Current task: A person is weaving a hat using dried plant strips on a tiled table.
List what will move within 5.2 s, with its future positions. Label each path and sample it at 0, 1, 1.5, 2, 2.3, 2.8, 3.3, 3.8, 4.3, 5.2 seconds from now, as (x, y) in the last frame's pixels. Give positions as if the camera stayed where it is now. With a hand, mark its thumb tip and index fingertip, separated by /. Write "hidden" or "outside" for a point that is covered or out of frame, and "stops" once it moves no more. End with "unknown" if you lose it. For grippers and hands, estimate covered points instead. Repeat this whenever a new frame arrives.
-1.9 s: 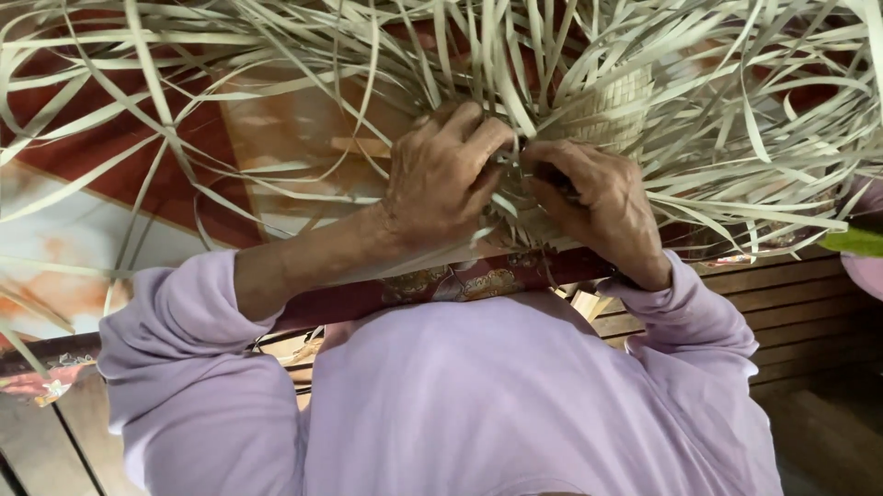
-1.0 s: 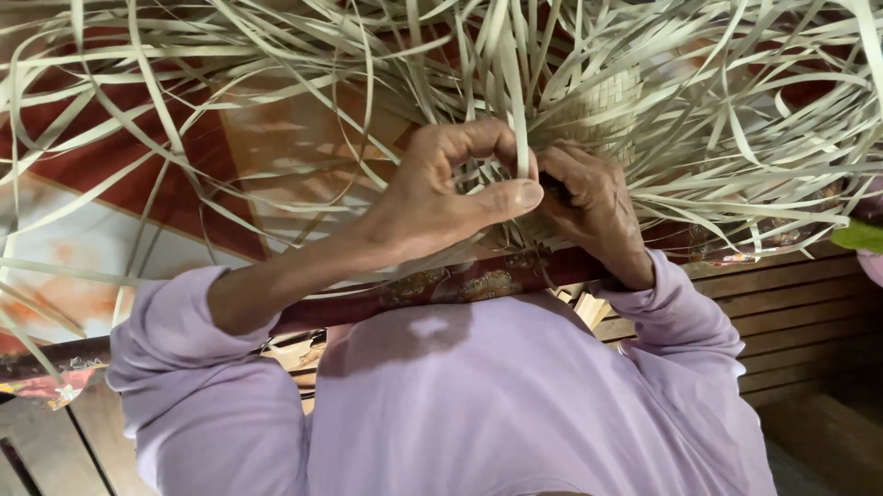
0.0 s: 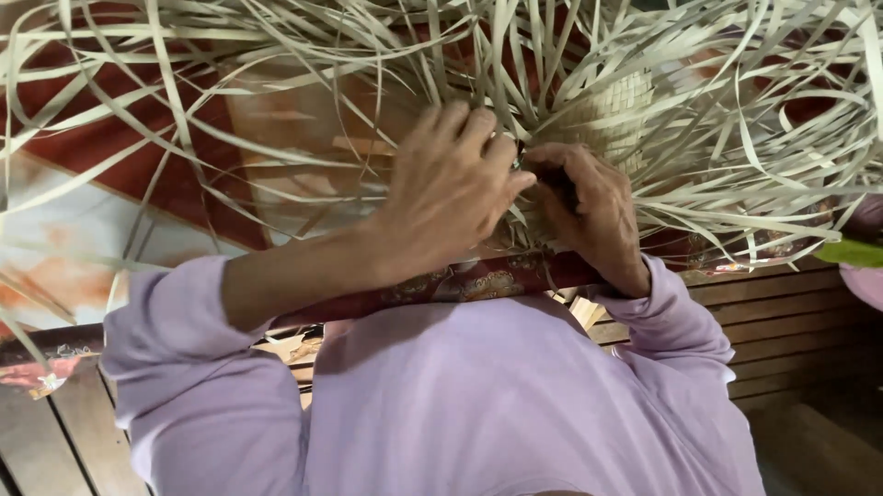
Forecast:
left hand: (534, 172)/(498, 152) (494, 183)/(495, 179) (512, 174)/(510, 180) (511, 175)/(508, 179) (516, 174)/(511, 179) (536, 187)/(512, 186) (521, 177)/(530, 173) (515, 167)/(537, 174) (518, 177)/(537, 172) (529, 187)/(523, 194)
right hand: (524, 180)/(534, 156) (523, 184)/(519, 168) (520, 222)/(517, 212) (530, 212)/(531, 198) (559, 206)/(566, 204) (555, 113)/(547, 137) (533, 156)/(547, 137) (548, 199)/(545, 187) (542, 196)/(570, 194) (534, 211)/(543, 210)

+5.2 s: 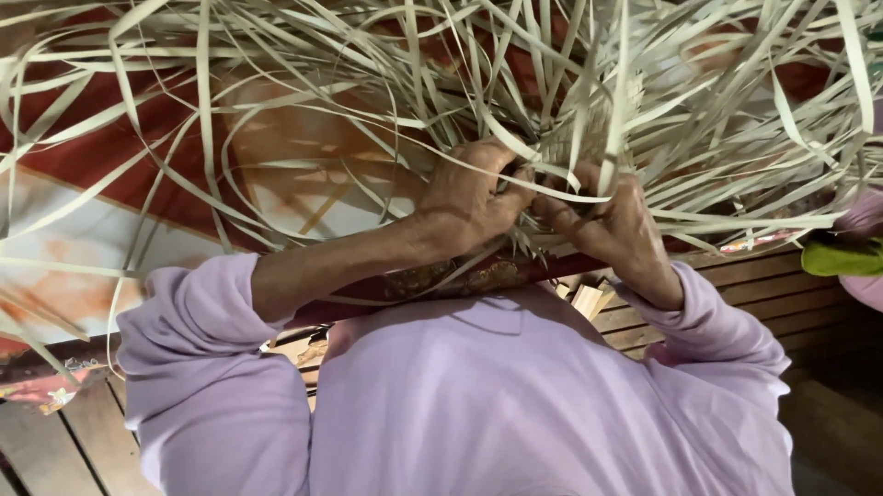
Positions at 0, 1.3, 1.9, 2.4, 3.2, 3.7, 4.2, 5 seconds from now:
partly woven straw hat with loose strips: (588, 145) (593, 168) (580, 157) (586, 149) (592, 143) (589, 145) (587, 153) (592, 151)
left hand: (526, 179)/(520, 187) (527, 188)/(520, 193) (517, 159)/(509, 182) (515, 163)/(510, 178) unknown
right hand: (532, 203)/(541, 202) (604, 223)/(572, 182) (633, 164)/(634, 125) (507, 231)/(536, 178) (537, 209)/(537, 182) (523, 198)/(521, 189) (547, 190)/(538, 188) (554, 164)/(545, 174)

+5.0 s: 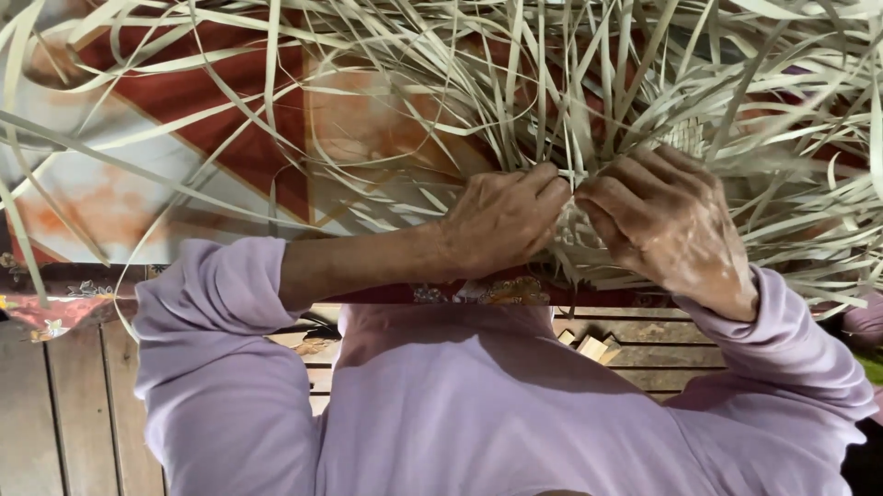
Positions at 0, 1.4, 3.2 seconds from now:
left hand: (563, 211)/(553, 200) (547, 176)/(530, 183) (550, 155)/(532, 171)
right hand: (601, 186)/(589, 195) (511, 221)/(528, 218) unknown

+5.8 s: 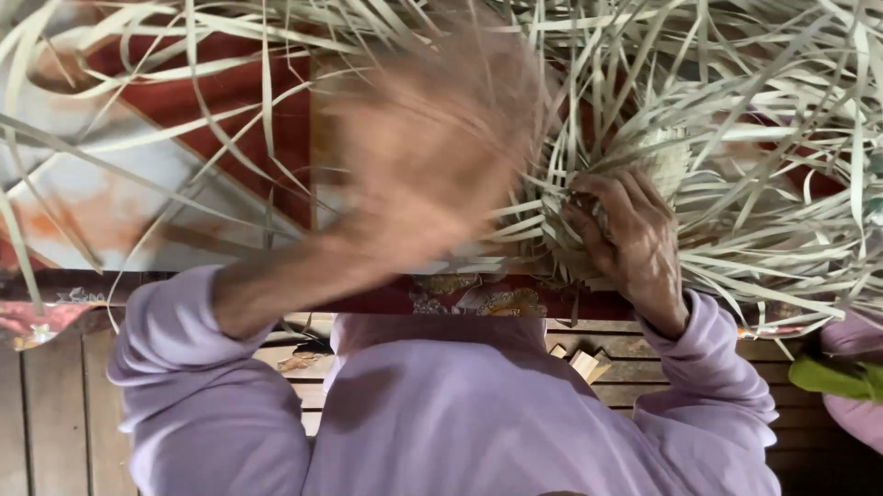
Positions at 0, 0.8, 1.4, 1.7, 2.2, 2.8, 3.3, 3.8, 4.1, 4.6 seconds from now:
partly woven straw hat with loose strips: (628, 186) (634, 193) (641, 202) (679, 126) (652, 145) (643, 144) (640, 154) (639, 158) stops
left hand: (514, 132)/(556, 124) (582, 210)/(534, 207) (613, 196)/(564, 209) (630, 124)/(603, 156) (594, 138)/(566, 123) (566, 145)/(531, 154) (542, 163)/(525, 171) (538, 165)/(528, 178) (535, 167)/(537, 172) (548, 168)/(549, 175)
right hand: (569, 207)/(581, 187) (567, 262)/(581, 238) (562, 281)/(578, 245) (600, 195)/(614, 161) (580, 202)/(583, 180) (576, 209)/(580, 187) (577, 220)/(577, 196) (590, 183)/(574, 165) (567, 160)/(552, 142) (559, 196)/(557, 190)

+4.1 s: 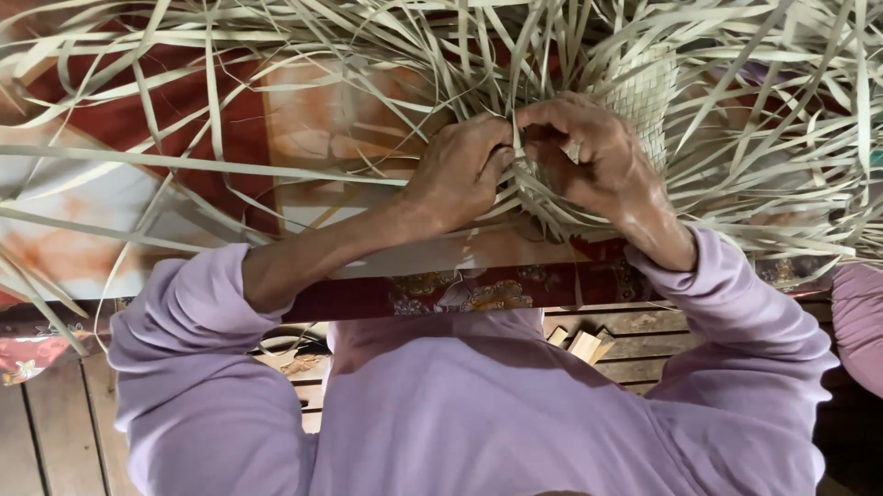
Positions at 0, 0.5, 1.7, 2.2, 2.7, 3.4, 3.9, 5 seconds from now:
partly woven straw hat with loose strips: (610, 135) (606, 140) (603, 147) (600, 146) (601, 146) (603, 156) stops
left hand: (504, 153)/(507, 158) (517, 152)/(521, 159) (520, 164)/(522, 167) (518, 178)/(520, 170) (512, 160)/(512, 177) (519, 185)/(529, 171) (534, 164)/(538, 171) (534, 174)/(535, 174)
right hand: (537, 142)/(520, 124) (530, 181)/(527, 175) (545, 173)/(547, 183) (566, 161)/(565, 163) (536, 161)/(543, 156) (542, 201)/(549, 195) (546, 193)/(555, 205) (554, 173)/(560, 154)

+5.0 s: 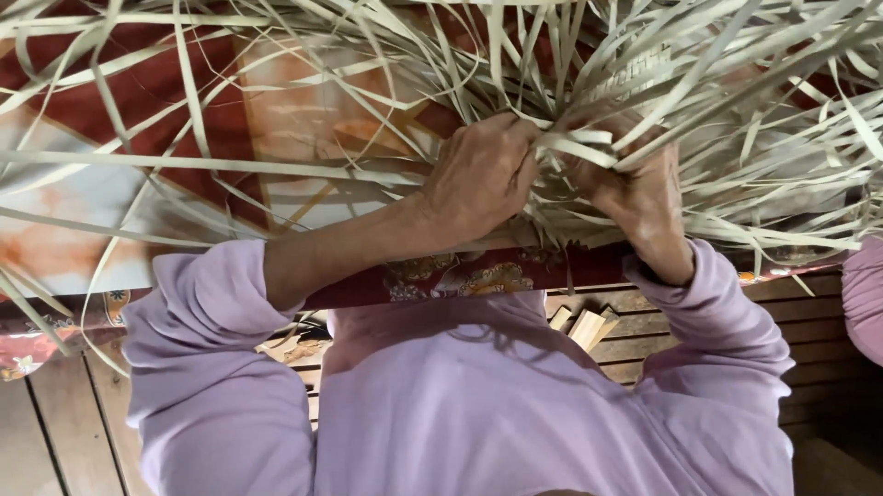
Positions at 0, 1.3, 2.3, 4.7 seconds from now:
left hand: (534, 151)/(535, 151) (546, 153)/(545, 152) (540, 153)/(558, 120) unknown
right hand: (555, 149)/(561, 129) (550, 180)/(558, 177) (583, 144)/(600, 118) (542, 210)/(562, 164)

